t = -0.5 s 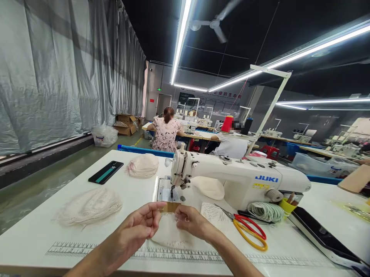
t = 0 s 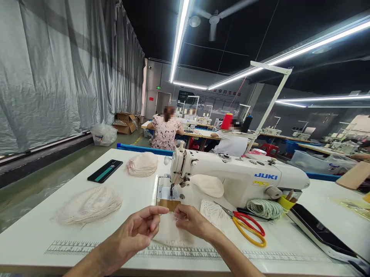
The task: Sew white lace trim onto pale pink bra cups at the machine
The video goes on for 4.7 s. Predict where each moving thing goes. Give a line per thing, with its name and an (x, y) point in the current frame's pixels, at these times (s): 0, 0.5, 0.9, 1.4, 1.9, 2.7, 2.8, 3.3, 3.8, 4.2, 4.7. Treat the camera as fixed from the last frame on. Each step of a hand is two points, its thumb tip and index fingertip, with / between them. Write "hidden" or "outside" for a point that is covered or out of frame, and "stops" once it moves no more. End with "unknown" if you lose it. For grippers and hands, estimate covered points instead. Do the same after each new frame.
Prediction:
white lace cup piece with sheer lining: (169, 230) (168, 230) (169, 230) (170, 230) (163, 237) (178, 262) (175, 262) (174, 222) (173, 214) (173, 204) (173, 205)
left hand: (152, 243)/(166, 211) (152, 237)/(165, 212) (147, 245)/(165, 215) (153, 238)/(167, 216) (166, 223)/(165, 229) (171, 247)/(167, 253) (172, 247)/(168, 252) (161, 207)/(175, 201) (166, 211)/(176, 208) (169, 193)/(171, 198) (168, 201)/(167, 210)
right hand: (180, 225)/(180, 220) (180, 224)/(180, 219) (179, 224)/(179, 219) (178, 224)/(179, 220) (174, 231)/(172, 223) (176, 251)/(189, 247) (177, 249)/(190, 245) (179, 210)/(181, 211) (175, 212)/(177, 211) (176, 199)/(178, 193) (176, 201)/(180, 204)

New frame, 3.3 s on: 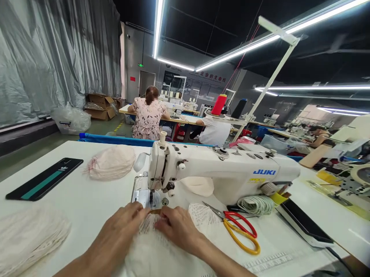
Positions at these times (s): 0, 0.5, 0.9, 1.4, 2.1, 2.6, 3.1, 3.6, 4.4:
white lace cup piece with sheer lining: (151, 246) (151, 233) (152, 216) (152, 219) (153, 219) (151, 216) (153, 215) (152, 211) (155, 210)
left hand: (133, 228)/(153, 214) (141, 227)/(155, 221) (147, 201)/(149, 207) (145, 214)/(144, 224) (149, 218)/(153, 218) (149, 209)/(153, 207) (155, 226)/(150, 226) (147, 219)/(150, 225) (146, 215)/(153, 217)
right hand: (159, 223)/(162, 225) (154, 230)/(157, 228) (156, 208)/(158, 200) (155, 213)/(161, 217) (162, 209)/(160, 218) (156, 213)/(157, 206) (152, 246)/(158, 224) (159, 224)/(158, 229) (160, 223)/(156, 229)

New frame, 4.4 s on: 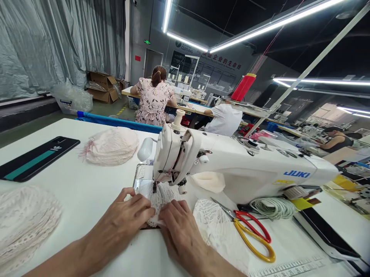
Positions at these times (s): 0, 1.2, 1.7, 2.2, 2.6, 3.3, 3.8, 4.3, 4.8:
white lace cup piece with sheer lining: (159, 205) (155, 203) (155, 203) (155, 201) (155, 202) (155, 201) (155, 200) (154, 190) (154, 188)
left hand: (149, 211)/(157, 214) (144, 222)/(147, 234) (145, 214)/(152, 221) (148, 224)/(153, 223) (145, 226)/(152, 225) (146, 226)/(154, 222) (149, 226)/(156, 224) (153, 209)/(156, 208) (152, 200)/(157, 196)
right hand: (165, 220)/(160, 227) (164, 230)/(159, 236) (163, 226)/(157, 231) (164, 228)/(157, 233) (163, 229)/(157, 233) (164, 228)/(155, 231) (157, 240)/(158, 233) (151, 232)/(161, 195) (152, 222)/(161, 188)

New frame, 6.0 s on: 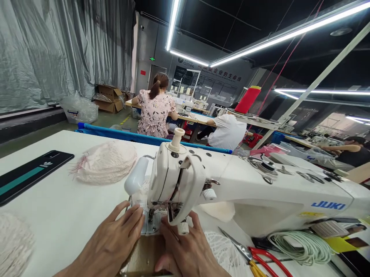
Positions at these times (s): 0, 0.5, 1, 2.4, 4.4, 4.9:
white lace cup piece with sheer lining: (145, 206) (128, 240) outside outside (121, 223) (122, 212)
left hand: (137, 223)/(146, 219) outside outside (125, 252)/(141, 237) (148, 208)/(149, 197) (151, 206)/(153, 196)
right hand: (148, 264)/(160, 228) outside/(138, 261) outside outside (149, 273)/(149, 240) outside/(151, 240)

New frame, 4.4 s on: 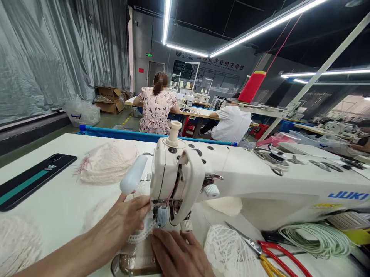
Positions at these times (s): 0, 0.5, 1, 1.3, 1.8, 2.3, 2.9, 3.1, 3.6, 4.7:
white lace cup piece with sheer lining: (124, 223) (125, 211) (125, 207) (124, 206) (123, 207) (120, 199) (98, 229) outside hidden hidden
left hand: (151, 207)/(152, 195) (155, 205)/(156, 195) (153, 211)/(155, 201) (147, 233)/(153, 239) (144, 237)/(151, 237) (145, 223)/(155, 220) (79, 261)/outside outside unknown
right hand: (153, 273)/(153, 239) outside/(155, 238) outside/(155, 237) outside/(153, 244) outside/(153, 240) outside/(154, 241) (103, 265)/(101, 260) outside unknown

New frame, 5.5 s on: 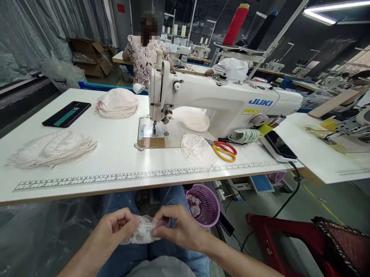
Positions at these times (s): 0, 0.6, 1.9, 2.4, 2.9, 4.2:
white lace cup piece with sheer lining: (142, 230) (145, 234) (151, 242) (146, 238) (143, 233) (142, 232)
left hand: (141, 215)/(131, 232) (148, 229)/(145, 232) (157, 230)/(153, 242) (149, 218)/(144, 229) (149, 217)/(144, 224) (149, 229)/(146, 227)
right hand: (148, 239)/(153, 231) (155, 226)/(160, 233) (163, 267)/(167, 255) (165, 252)/(167, 250) (156, 250)/(160, 242) (151, 240)/(157, 235)

